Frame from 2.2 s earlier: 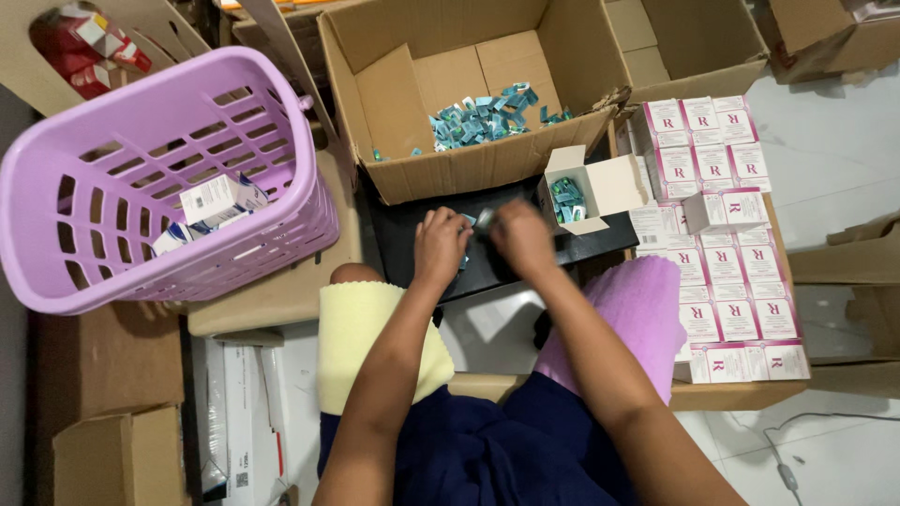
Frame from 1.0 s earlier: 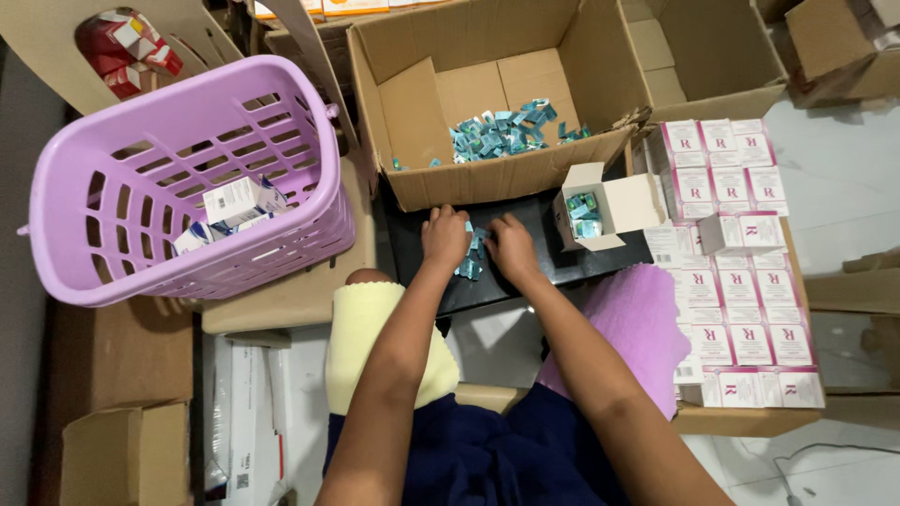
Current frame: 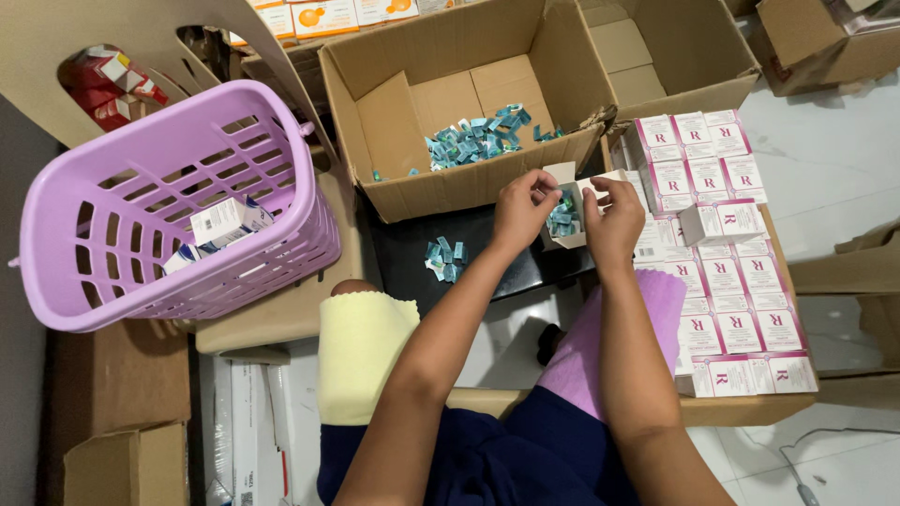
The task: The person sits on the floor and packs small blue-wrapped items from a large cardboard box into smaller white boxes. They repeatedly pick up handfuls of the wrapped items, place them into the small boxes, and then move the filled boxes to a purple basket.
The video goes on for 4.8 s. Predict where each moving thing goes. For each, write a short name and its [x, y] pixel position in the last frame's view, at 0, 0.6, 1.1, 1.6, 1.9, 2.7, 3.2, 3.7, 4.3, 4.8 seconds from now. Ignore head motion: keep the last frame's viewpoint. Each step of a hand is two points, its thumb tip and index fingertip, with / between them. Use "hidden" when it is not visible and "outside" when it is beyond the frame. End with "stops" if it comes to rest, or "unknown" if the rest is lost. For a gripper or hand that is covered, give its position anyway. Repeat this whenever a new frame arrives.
small blue-wrapped packet: hidden hidden [460, 245] [530, 206] hidden hidden hidden hidden hidden hidden
left hand: [557, 194]/[551, 187] [446, 246]/[445, 233] [456, 255]/[456, 241] [525, 211]/[523, 198] [486, 213]/[486, 194] [447, 266]/[450, 261] [444, 272]/[447, 262] [538, 199]/[543, 182] [448, 275]/[449, 271] [539, 208]/[537, 197]
right hand: [587, 191]/[593, 182] [475, 251]/[474, 247] [476, 251]/[484, 240] [589, 187]/[592, 185] [507, 226]/[510, 222] [563, 197]/[571, 198] [572, 194]/[576, 187] [585, 187]/[586, 183] [472, 243]/[473, 240] [590, 191]/[591, 186]

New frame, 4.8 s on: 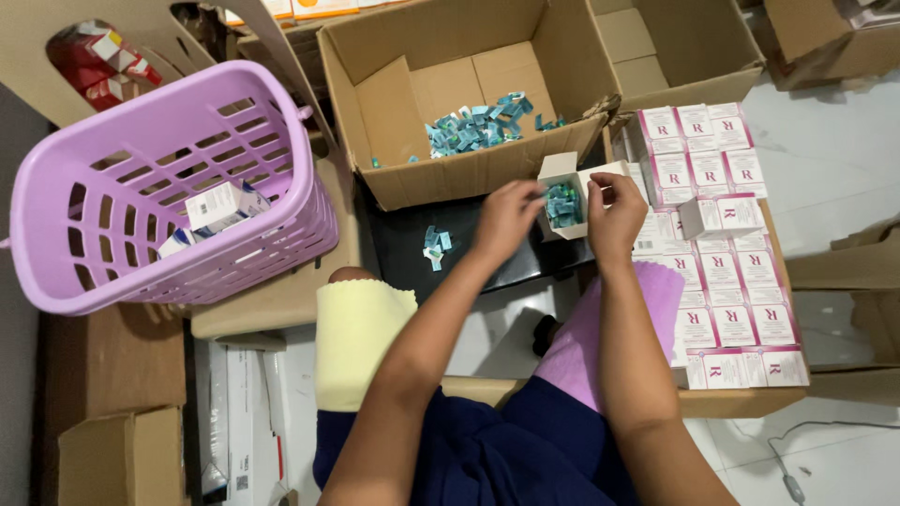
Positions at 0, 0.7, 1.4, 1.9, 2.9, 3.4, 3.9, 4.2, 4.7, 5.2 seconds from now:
small blue-wrapped packet: hidden [429, 235] [498, 221] hidden hidden hidden hidden hidden hidden hidden
small blue-wrapped packet: hidden hidden hidden hidden hidden hidden [440, 246] [545, 187] [574, 188] hidden
left hand: [541, 202]/[540, 191] [432, 254]/[435, 251] [496, 225]/[494, 216] [481, 238]/[482, 226] [498, 242]/[499, 229] [497, 239]/[500, 214] [427, 239]/[432, 236] [433, 235]/[432, 233] [535, 210]/[537, 193] [416, 247]/[425, 243]
right hand: [593, 184]/[594, 179] [447, 247]/[446, 237] [577, 192]/[579, 184] [521, 212]/[515, 204] [588, 186]/[591, 178] [544, 199]/[544, 188] [456, 237]/[451, 234] [548, 199]/[548, 185] [574, 188]/[578, 182] [444, 255]/[440, 246]

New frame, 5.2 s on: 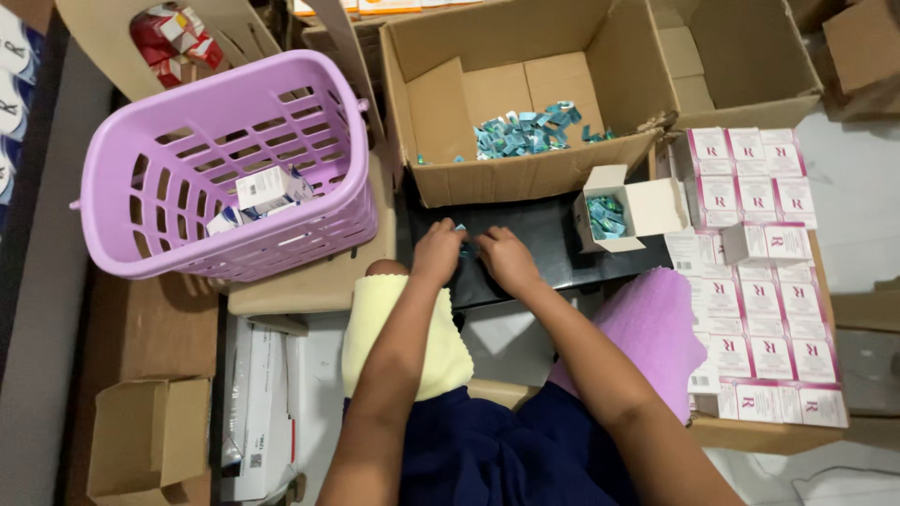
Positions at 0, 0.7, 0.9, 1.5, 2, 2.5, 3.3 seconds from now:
small blue-wrapped packet: [460, 229] [570, 213] [563, 208] [583, 201] hidden hidden hidden
left hand: [454, 244]/[463, 241] [538, 246]/[534, 231] [568, 211]/[566, 199] [576, 207]/[572, 201] [460, 248]/[462, 223] [464, 247]/[467, 251] [591, 200]/[590, 187]
right hand: [482, 255]/[479, 245] [633, 207]/[631, 202] [640, 202]/[640, 195] [646, 195]/[648, 187] [510, 233]/[504, 224] [487, 243]/[489, 241] [649, 194]/[652, 187]

